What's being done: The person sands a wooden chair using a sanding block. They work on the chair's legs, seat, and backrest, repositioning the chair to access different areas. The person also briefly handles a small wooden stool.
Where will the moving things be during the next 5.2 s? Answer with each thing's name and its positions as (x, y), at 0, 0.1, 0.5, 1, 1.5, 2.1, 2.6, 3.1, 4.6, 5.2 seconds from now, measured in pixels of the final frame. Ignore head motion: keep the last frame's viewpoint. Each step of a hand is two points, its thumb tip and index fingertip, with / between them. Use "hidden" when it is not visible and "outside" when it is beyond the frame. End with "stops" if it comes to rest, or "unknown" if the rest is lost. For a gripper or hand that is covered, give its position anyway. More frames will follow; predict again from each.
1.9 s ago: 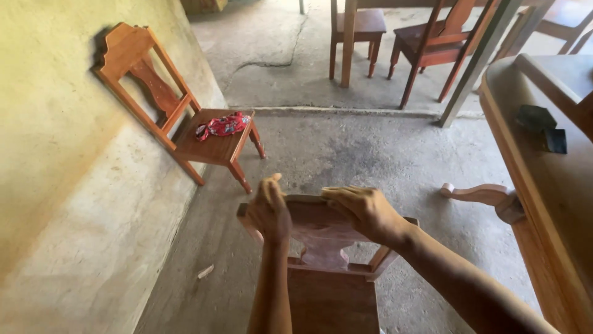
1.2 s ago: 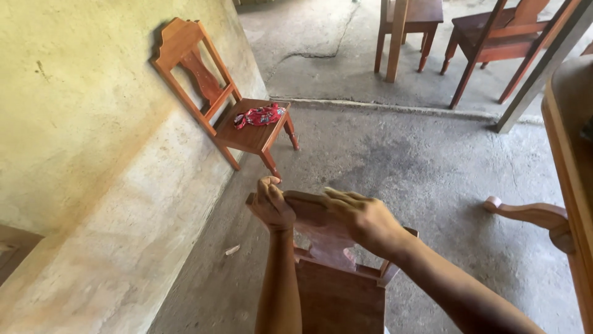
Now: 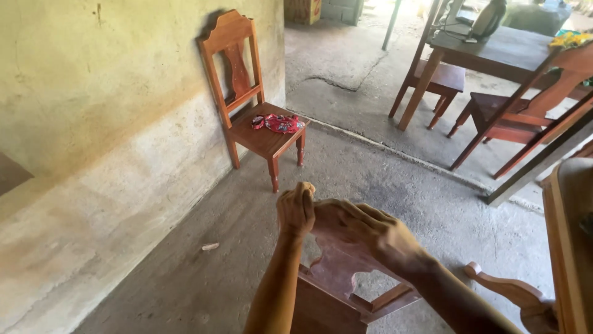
wooden chair with sanded carved backrest: (338, 269) (335, 269) (341, 268) (374, 261) (382, 255) (355, 207) (360, 211) hidden (332, 239) (333, 239)
folded gray-green sandpaper: hidden hidden hidden (464, 248) (429, 233) (421, 200) (429, 200) (398, 217) (404, 229) (390, 219)
left hand: (307, 190)/(311, 190) (306, 190)/(311, 190) (308, 193)/(311, 192) (322, 178)/(322, 182) (360, 175)/(355, 182) (375, 133)/(368, 142) (372, 130)/(369, 132) unknown
right hand: (351, 226)/(332, 211) (339, 219)/(316, 202) (342, 220)/(315, 210) (471, 263)/(466, 247) (425, 258)/(426, 233) (432, 206)/(426, 195) (435, 205)/(430, 195) (406, 218)/(400, 212) (416, 244)/(411, 232) (393, 228)/(387, 216)

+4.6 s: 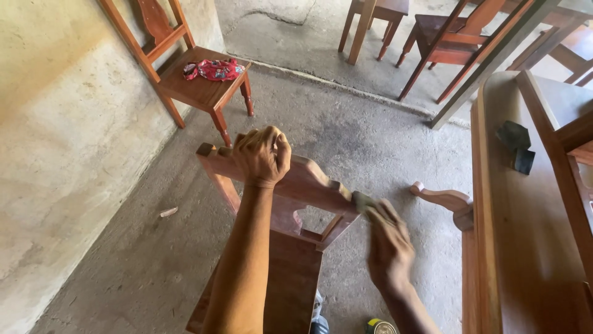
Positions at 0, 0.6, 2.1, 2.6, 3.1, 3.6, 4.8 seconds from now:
wooden chair with sanded carved backrest: (287, 221) (288, 220) (281, 222) (285, 219) (289, 218) (299, 208) (301, 221)
folded gray-green sandpaper: (365, 203) (352, 191) (353, 197) (344, 181) (323, 166) (331, 163) (352, 190)
right hand: (377, 218)/(373, 206) (354, 201)/(348, 188) (352, 206)/(346, 192) (346, 195)/(340, 183) (333, 179)/(327, 164) (337, 182)/(328, 162) (356, 205)/(348, 192)

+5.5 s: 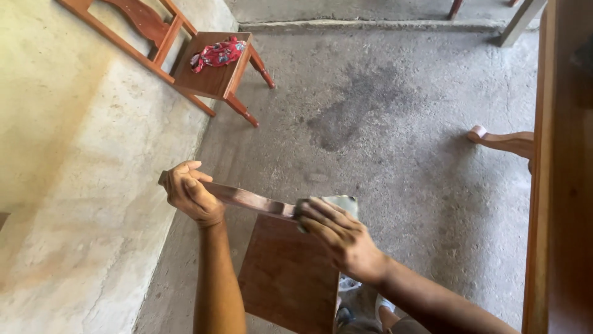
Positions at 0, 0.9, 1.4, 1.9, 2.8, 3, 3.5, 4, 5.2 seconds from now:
wooden chair with sanded carved backrest: (283, 227) (297, 229) (304, 225) (307, 219) (278, 228) (274, 239) (263, 303) (258, 314) (228, 265)
folded gray-green sandpaper: (332, 207) (338, 229) (329, 215) (335, 214) (314, 200) (307, 224) (314, 275) (309, 277) (284, 225)
left hand: (187, 179)/(200, 169) (190, 179)/(204, 174) (200, 171)/(210, 166) (201, 170)/(210, 162) (202, 178)/(211, 172) (200, 190)/(209, 179) (204, 237)/(217, 224) (201, 239)/(217, 228) (184, 189)/(194, 179)
right hand: (323, 232)/(309, 215) (346, 250)/(338, 230) (338, 230)/(333, 214) (341, 230)/(334, 210) (313, 224)/(303, 201) (320, 240)/(308, 219) (327, 289)/(313, 274) (322, 296)/(309, 280) (302, 235)/(286, 224)

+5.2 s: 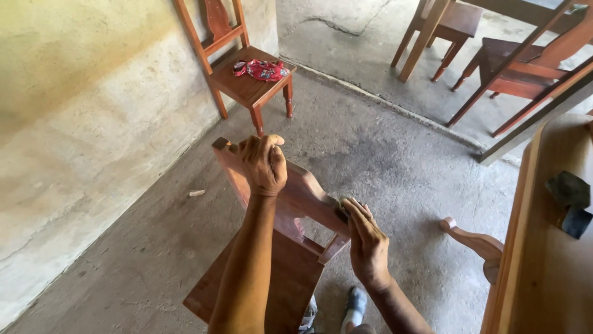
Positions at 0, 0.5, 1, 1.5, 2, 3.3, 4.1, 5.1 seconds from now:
wooden chair with sanded carved backrest: (287, 225) (282, 255) (277, 268) (274, 264) (274, 242) (275, 232) (268, 221) (249, 198)
folded gray-green sandpaper: (344, 208) (346, 257) (323, 270) (314, 267) (348, 275) (312, 234) (207, 199) (226, 207)
left hand: (278, 145)/(281, 141) (274, 167)/(267, 168) (242, 197)/(215, 162) (232, 196)/(213, 159) (223, 187)/(184, 166) (227, 187)/(197, 176) (217, 213)/(197, 214) (216, 219)/(203, 217)
right hand: (356, 222)/(347, 207) (358, 283)/(336, 283) (337, 313)/(315, 314) (335, 312)/(316, 315) (344, 264)/(333, 256) (317, 234)/(303, 234) (219, 209)/(208, 206) (232, 213)/(217, 201)

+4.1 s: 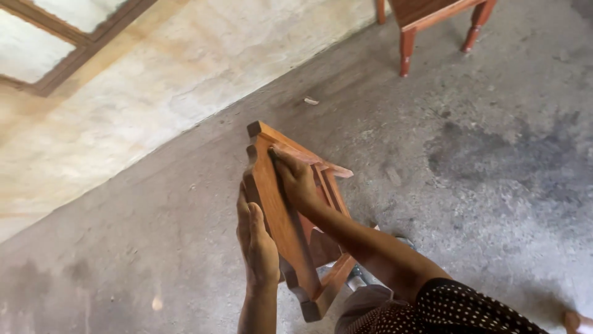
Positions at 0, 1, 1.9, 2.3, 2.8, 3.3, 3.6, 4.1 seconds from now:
wooden chair with sanded carved backrest: (301, 232) (297, 194) (301, 190) (306, 240) (305, 214) (302, 194) (288, 186) (284, 175)
folded gray-green sandpaper: (273, 155) (268, 194) (270, 187) (260, 167) (290, 157) (279, 127) (270, 133) (284, 122)
left hand: (250, 204)/(244, 181) (249, 207)/(248, 187) (250, 209)/(251, 189) (252, 214)/(252, 194) (252, 215)/(250, 196) (297, 220)/(265, 218) (283, 115)/(256, 118) (296, 133)/(283, 131)
right hand: (278, 172)/(272, 162) (272, 202)/(261, 184) (278, 195)/(266, 180) (275, 184)/(263, 167) (304, 168)/(292, 159) (278, 148)/(270, 138) (294, 153)/(283, 145) (283, 143)/(274, 135)

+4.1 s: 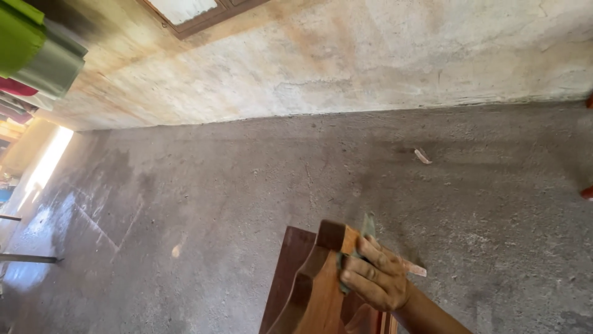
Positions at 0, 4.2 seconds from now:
folded gray-green sandpaper: (357, 250) (360, 279)
right hand: (339, 276)/(333, 265) (359, 287)/(360, 272)

